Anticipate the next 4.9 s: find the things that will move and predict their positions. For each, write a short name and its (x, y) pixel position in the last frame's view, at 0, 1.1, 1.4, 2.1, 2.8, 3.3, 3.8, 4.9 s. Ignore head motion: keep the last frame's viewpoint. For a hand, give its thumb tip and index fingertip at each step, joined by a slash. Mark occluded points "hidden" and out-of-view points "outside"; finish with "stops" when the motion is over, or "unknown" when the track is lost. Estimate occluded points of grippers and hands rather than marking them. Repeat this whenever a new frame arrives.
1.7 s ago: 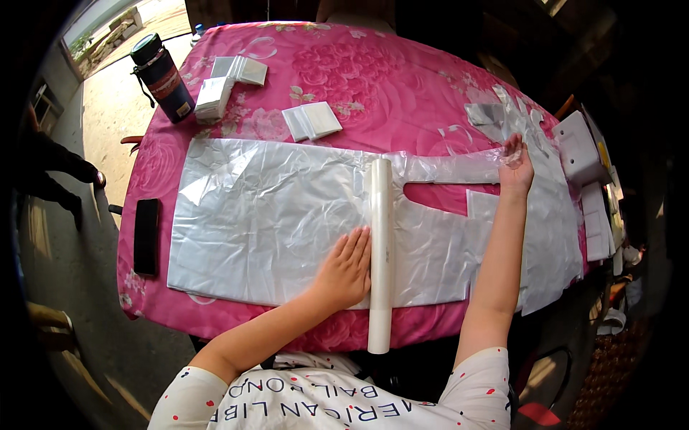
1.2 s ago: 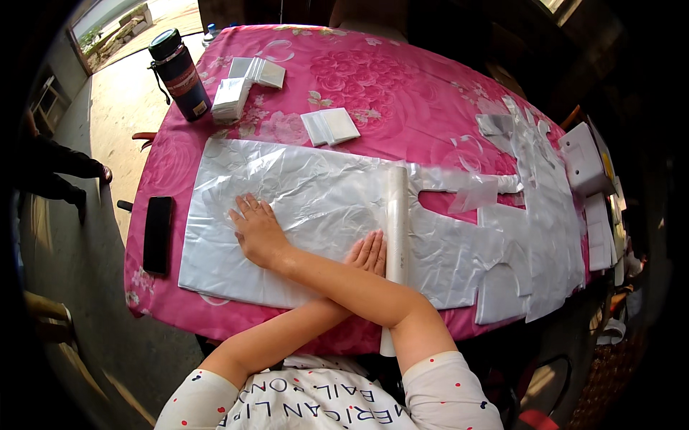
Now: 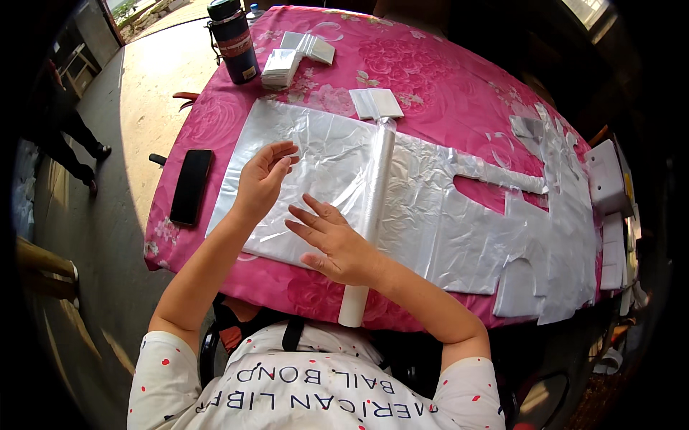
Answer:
white plastic tube: (370, 220) (244, 192) (275, 195) (315, 208) (297, 266) (300, 269) (325, 305) (361, 230)
translucent plastic bag: (350, 199) (245, 175) (282, 173) (322, 190) (309, 244) (315, 246) (382, 215) (358, 203)
left hand: (287, 162)/(293, 146) (246, 284)/(228, 250) (232, 296)/(275, 281) (297, 293)/(309, 286) (268, 310)/(277, 320) (266, 316)/(277, 321) (248, 313)/(258, 287) (346, 323)/(362, 279)
right hand: (307, 262)/(298, 223) (231, 180)/(249, 147) (268, 163)/(273, 148) (301, 196)/(302, 185) (371, 170)/(365, 176) (379, 172)/(379, 177) (432, 152)/(432, 155) (376, 247)/(375, 218)

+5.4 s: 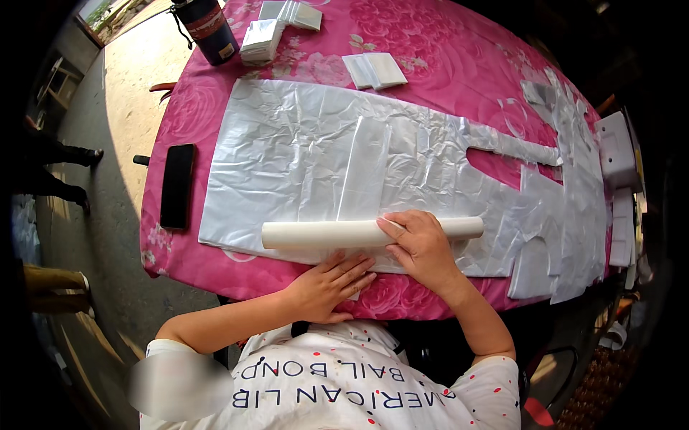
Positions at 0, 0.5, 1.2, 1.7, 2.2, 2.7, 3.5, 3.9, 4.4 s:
white plastic tube: (372, 232) (373, 124) (373, 133) stops
translucent plastic bag: (361, 196) (357, 205) (360, 219) (363, 220) (366, 189) (365, 184) (360, 233) (356, 214) (358, 215)
left hand: (354, 317)/(372, 274) (355, 314)/(374, 287) (345, 292)/(362, 243) (338, 243)/(350, 215) (364, 245)/(361, 199) (349, 222)/(359, 192) (337, 263)/(356, 239) (341, 228)/(323, 186) (379, 247)/(367, 193)
right hand: (395, 241)/(387, 214) (390, 146)/(382, 120) (366, 246)/(357, 231) (377, 233)/(371, 222) (374, 203)/(376, 217) (382, 209)/(370, 187) (381, 252)/(374, 243) (376, 219)/(378, 222) (376, 216)/(379, 223)

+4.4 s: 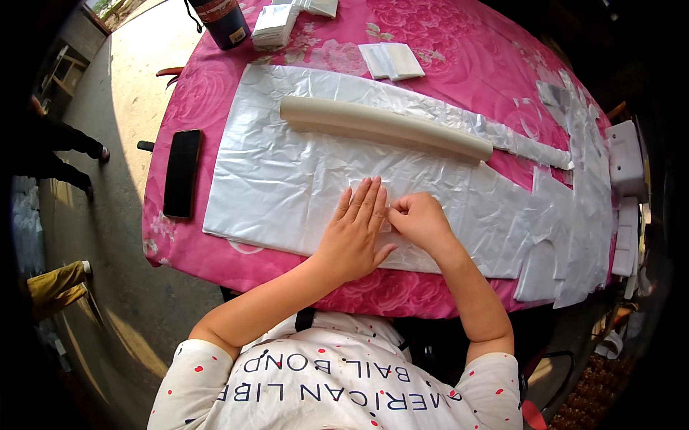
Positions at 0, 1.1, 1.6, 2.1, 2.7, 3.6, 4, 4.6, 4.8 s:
white plastic tube: (388, 125) (388, 125) (388, 125) (388, 125) (381, 125) (436, 218) (437, 219) (447, 221) (453, 223)
translucent plastic bag: (368, 209) (364, 190) (376, 115) (385, 54) (419, 61) stops
translucent plastic bag: (350, 167) (350, 167) (350, 167) (350, 167) (350, 167) (350, 167) (451, 197) (478, 210) (491, 210)
left hand: (389, 243)/(379, 187) (304, 298)/(315, 288) (269, 312)/(272, 310) (280, 286)/(287, 270) (290, 286)/(296, 270) (422, 269)/(429, 200) (428, 272)/(435, 203) (437, 271)/(452, 206) (453, 262)/(455, 205)
right hand: (387, 211)/(390, 218) (330, 227)/(336, 181) (267, 316)/(259, 289) (404, 58)/(401, 60) (432, 140)/(433, 116) (519, 228)/(533, 207) (549, 229)/(556, 223) (545, 236)/(552, 233) (505, 252)/(513, 235)

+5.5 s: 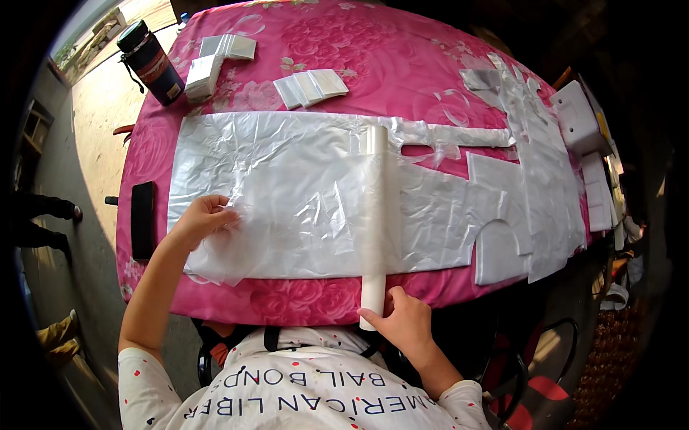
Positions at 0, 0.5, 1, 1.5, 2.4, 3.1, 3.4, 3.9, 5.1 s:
translucent plastic bag: (312, 215) (297, 211) (304, 217) (306, 204) (314, 203) (315, 201) (314, 200) (310, 198) (301, 196)
left hand: (235, 212)/(238, 210) (182, 176)/(176, 172) (234, 234)/(229, 235) (249, 207)/(240, 227) (360, 238)/(369, 201) (368, 245)/(367, 210) unknown
right hand: (363, 310)/(391, 304) (379, 307)/(393, 302) (369, 298)/(394, 275) (342, 222)/(346, 220) (369, 310)/(393, 293) (382, 234)/(396, 235) (398, 138)/(389, 139) (473, 65)/(458, 47) (393, 233)/(393, 202)

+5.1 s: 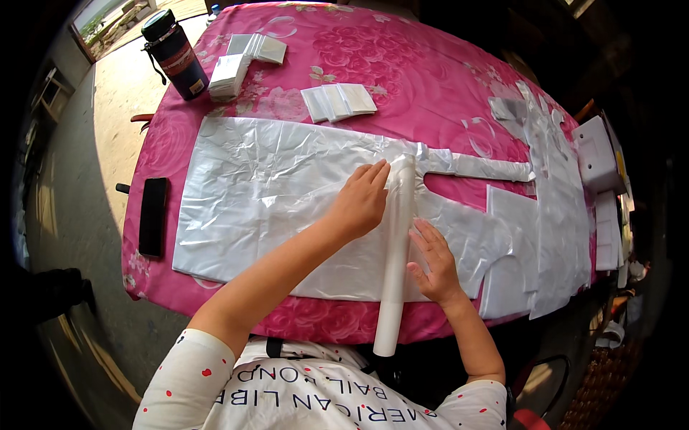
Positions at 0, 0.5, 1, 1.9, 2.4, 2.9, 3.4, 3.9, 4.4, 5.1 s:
white plastic tube: (397, 254) (380, 254) (292, 235) (231, 227) (206, 220) (220, 231) (233, 235) (257, 297) (262, 300) (258, 347)
translucent plastic bag: (318, 210) (305, 218) (257, 212) (220, 208) (205, 199) (207, 203) (228, 211) (259, 272) (265, 280) (371, 212)
left hand: (381, 194)/(387, 167) (348, 192)/(359, 174) (176, 280)/(173, 262) (193, 317)/(186, 298) (215, 318)/(200, 282) (234, 325)/(243, 304) (223, 318)/(246, 309) (242, 340)/(252, 342) (244, 351)/(252, 351) (224, 380)/(230, 361)
right hand: (407, 262)/(411, 231) (368, 272)/(366, 231) (304, 291)/(287, 258) (219, 242)/(206, 213) (191, 204)/(213, 167) (182, 208)/(199, 187) (204, 234)/(219, 211) (311, 181)/(321, 171) (290, 217)/(296, 221) (421, 143)/(421, 149)

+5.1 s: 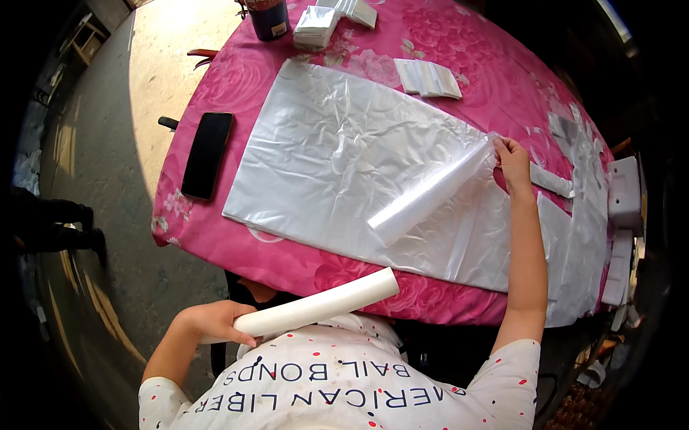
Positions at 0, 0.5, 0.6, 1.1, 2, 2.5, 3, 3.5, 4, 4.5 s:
white plastic tube: (301, 312) (370, 203) (370, 203) (369, 217) (392, 144) (394, 137) stops
translucent plastic bag: (433, 191) (383, 181) (388, 181) (378, 190) (373, 207) (367, 220) (368, 223) (380, 188) (379, 187) (382, 191)
left hand: (258, 345)/(265, 324) (359, 263)/(373, 235) (360, 285)/(380, 243) (369, 303)/(379, 250) (370, 319)/(385, 278) (339, 297)/(347, 292) (340, 252)/(365, 226) (363, 234)/(367, 188) (364, 231)/(371, 198) (357, 215)/(370, 195)
right hand: (492, 138)/(490, 143) (425, 120)/(424, 124) (424, 123)/(422, 124) (396, 243)/(391, 207) (419, 164)/(408, 138) (382, 252)/(364, 236) (378, 246)/(369, 232) (385, 208)/(385, 216) (379, 223)/(376, 192) (400, 202)/(385, 183)

